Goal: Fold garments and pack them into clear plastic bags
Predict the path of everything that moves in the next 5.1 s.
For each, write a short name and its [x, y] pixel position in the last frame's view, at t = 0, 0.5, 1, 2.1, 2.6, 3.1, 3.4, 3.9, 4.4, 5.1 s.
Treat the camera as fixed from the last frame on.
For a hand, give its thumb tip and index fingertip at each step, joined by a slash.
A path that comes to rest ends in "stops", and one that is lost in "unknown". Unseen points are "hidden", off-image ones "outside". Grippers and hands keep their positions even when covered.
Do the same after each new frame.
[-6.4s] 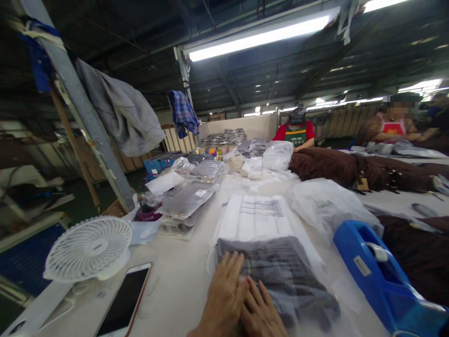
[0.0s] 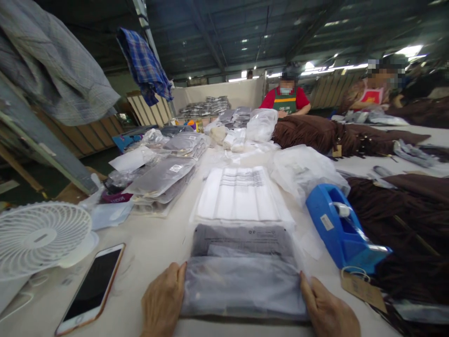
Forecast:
left hand: [182, 266]/[178, 273] [248, 305]/[259, 279] [237, 273]/[260, 262] [248, 263]/[250, 268] [247, 256]/[247, 264] [251, 255]/[258, 253] [253, 260]/[270, 254] [254, 261]/[265, 259] [253, 260]/[265, 258] [250, 256]/[272, 261]
right hand: [304, 286]/[303, 292] [299, 278]/[301, 293] [306, 276]/[308, 291] [312, 279]/[312, 292] [315, 273]/[318, 298] [308, 268]/[308, 288] [304, 259]/[307, 278] [305, 264]/[298, 256] [300, 271]/[295, 268] [309, 260]/[301, 255]

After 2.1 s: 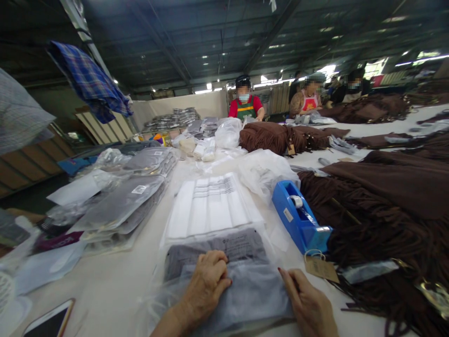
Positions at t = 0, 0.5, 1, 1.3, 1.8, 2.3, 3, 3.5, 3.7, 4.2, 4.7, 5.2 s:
clear plastic bag with folded dark garment: [226, 281] [226, 278] [226, 277] [224, 276] [223, 276] [224, 278] [224, 277] [220, 273] [220, 273] [218, 270] [221, 282] [217, 283]
piece of clear tape: hidden hidden hidden hidden hidden hidden hidden hidden [311, 219] [322, 254] [308, 258] [253, 246]
left hand: [223, 277]/[224, 281] [221, 269]/[222, 278] [225, 267]/[232, 263] [228, 272]/[243, 260] [229, 273]/[240, 267] [229, 272]/[240, 266] [226, 268]/[246, 267] [229, 271]/[245, 267] [228, 272]/[244, 267] [229, 271]/[245, 266] [229, 272]/[247, 268] [231, 274]/[247, 268]
right hand: [280, 273]/[284, 286] [280, 267]/[288, 290] [277, 263]/[280, 283] [272, 256]/[278, 274] [273, 261]/[267, 255] [270, 269]/[265, 268] [277, 255]/[271, 253] [316, 215]/[316, 226] [312, 216]/[311, 224] [330, 249]/[329, 259] [303, 277]/[312, 292] [258, 258]/[260, 262]

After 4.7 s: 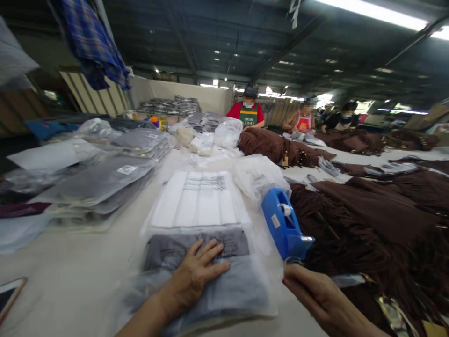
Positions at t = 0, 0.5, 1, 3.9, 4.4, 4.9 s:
clear plastic bag with folded dark garment: [200, 276] [196, 277] [196, 277] [195, 276] [189, 273] hidden
piece of clear tape: [289, 262] [236, 245] [243, 253] [239, 257] hidden hidden
piece of clear tape: hidden hidden hidden [284, 264] [140, 271] hidden
left hand: [210, 268]/[228, 266] [211, 270]/[228, 266] [211, 269]/[227, 265] [117, 293]/[137, 284] [128, 281]/[132, 292] unknown
right hand: [283, 279]/[288, 294] [241, 257]/[242, 261] [245, 259]/[242, 249] [288, 276]/[287, 281] [153, 271]/[151, 277] unknown

